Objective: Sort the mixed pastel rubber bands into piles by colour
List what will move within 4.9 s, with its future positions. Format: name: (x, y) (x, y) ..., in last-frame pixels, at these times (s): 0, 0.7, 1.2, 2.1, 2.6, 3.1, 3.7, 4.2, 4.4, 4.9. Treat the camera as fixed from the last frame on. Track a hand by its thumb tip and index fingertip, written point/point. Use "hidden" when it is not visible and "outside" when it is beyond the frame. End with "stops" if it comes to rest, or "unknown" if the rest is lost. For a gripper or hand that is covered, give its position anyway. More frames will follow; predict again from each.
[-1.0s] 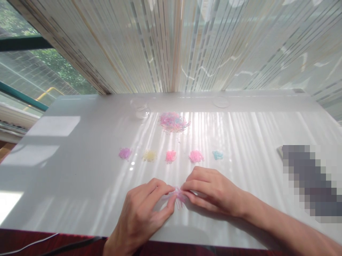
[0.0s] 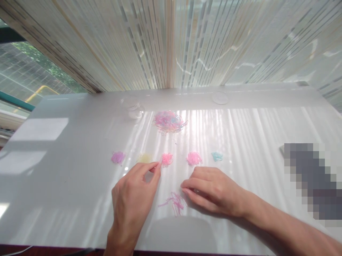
left hand: (154, 167)/(158, 167) (155, 168)/(159, 159) (160, 166)/(166, 158) (162, 204)/(164, 200) (152, 206)/(157, 212) (171, 202)/(175, 204) (170, 200)/(174, 203) (156, 168)/(158, 167) (156, 166)/(159, 166) (159, 168)/(162, 162)
right hand: (187, 190)/(184, 191) (187, 190)/(184, 192) (188, 188)/(185, 190) (194, 199)/(186, 199) (194, 200)/(190, 204) (188, 199)/(186, 203) (190, 200)/(189, 205) (185, 193)/(183, 194) stops

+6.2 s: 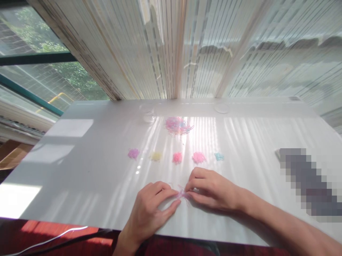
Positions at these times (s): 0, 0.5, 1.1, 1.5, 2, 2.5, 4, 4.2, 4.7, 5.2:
purple rubber band: hidden hidden (148, 167) (132, 154) hidden hidden hidden hidden hidden hidden
purple rubber band: hidden hidden hidden hidden hidden (173, 196) (130, 154) hidden hidden hidden
left hand: (175, 197)/(177, 196) (173, 196)/(177, 196) (145, 173)/(146, 174) (126, 159)/(127, 159) (135, 170)/(138, 165) (165, 196)/(169, 199) (126, 158)/(126, 159) (127, 162)/(129, 160) (176, 198)/(178, 196) (175, 192)/(180, 195)
right hand: (189, 195)/(185, 195) (187, 197)/(183, 196) (189, 190)/(184, 192) (189, 189)/(186, 194) (189, 188)/(186, 192) (189, 189)/(186, 191) (190, 185)/(184, 187) (191, 183)/(185, 185) (188, 203)/(189, 193) (187, 198)/(183, 191)

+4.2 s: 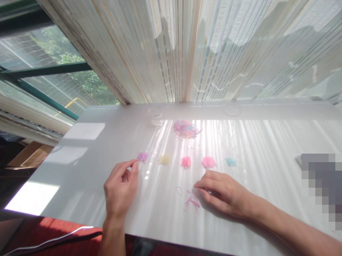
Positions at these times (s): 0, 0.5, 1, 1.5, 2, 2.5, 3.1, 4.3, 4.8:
left hand: (137, 166)/(139, 163) (186, 204)/(188, 203) (185, 199)/(190, 202) (187, 198)/(192, 198) (182, 196)/(189, 198) (181, 198)/(187, 200) (176, 198)/(181, 195) (183, 202)/(188, 202) (184, 202)/(186, 205)
right hand: (202, 190)/(196, 192) (199, 211)/(199, 200) (198, 205)/(193, 198) (198, 199)/(196, 199) (193, 196)/(193, 193) (193, 198)/(191, 189) (197, 199)/(191, 193) (194, 205)/(190, 203) (197, 205)/(193, 204)

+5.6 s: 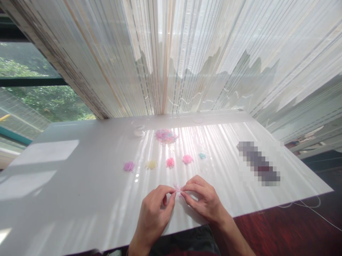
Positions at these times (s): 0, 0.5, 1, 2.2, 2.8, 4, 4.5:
left hand: (172, 194)/(175, 195) (172, 194)/(175, 194) (140, 179)/(141, 178) (171, 190)/(173, 186) (173, 189)/(175, 190) (172, 191)/(177, 190) (172, 193)/(177, 190)
right hand: (184, 192)/(181, 192) (184, 191)/(182, 192) (185, 189)/(181, 191) (183, 188)/(179, 186) (182, 189)/(178, 190) stops

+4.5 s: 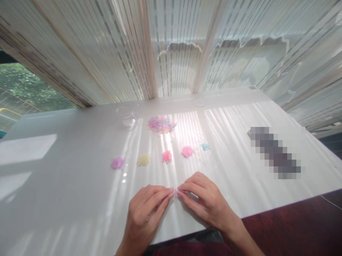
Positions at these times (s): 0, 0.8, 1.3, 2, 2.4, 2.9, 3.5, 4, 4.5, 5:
purple rubber band: hidden hidden hidden hidden hidden hidden hidden hidden (166, 179) (161, 165)
left hand: (167, 195)/(174, 193) (167, 193)/(171, 193) (166, 192)/(171, 194) (167, 195)/(173, 195) (166, 194)/(172, 195) (144, 187)/(148, 187) (169, 196)/(175, 196) (169, 198)/(174, 199) (161, 184)/(163, 185) (151, 171)/(155, 173)
right hand: (181, 192)/(177, 193) (181, 191)/(178, 192) (182, 192)/(178, 192) (182, 192)/(177, 187) (181, 194)/(178, 194) (184, 190)/(179, 188) (184, 193)/(179, 192) (186, 197)/(181, 200) (193, 190)/(192, 190) (189, 189)/(184, 187)

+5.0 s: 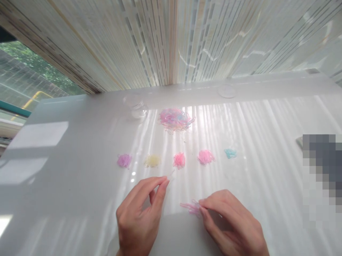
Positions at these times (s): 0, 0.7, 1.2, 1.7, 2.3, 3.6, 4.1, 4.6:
small tangle of pink and purple rubber bands: (192, 207) hidden hidden (193, 211) (189, 209) (190, 213) (189, 227) (189, 227)
purple rubber band: (171, 174) (121, 163) hidden hidden hidden hidden hidden hidden
left hand: (159, 181)/(163, 183) (115, 168)/(117, 168) (186, 215)/(195, 207) (184, 211)/(193, 212) (111, 166)/(114, 166) (179, 209)/(186, 213) (173, 209)/(181, 211) (182, 209)/(187, 212)

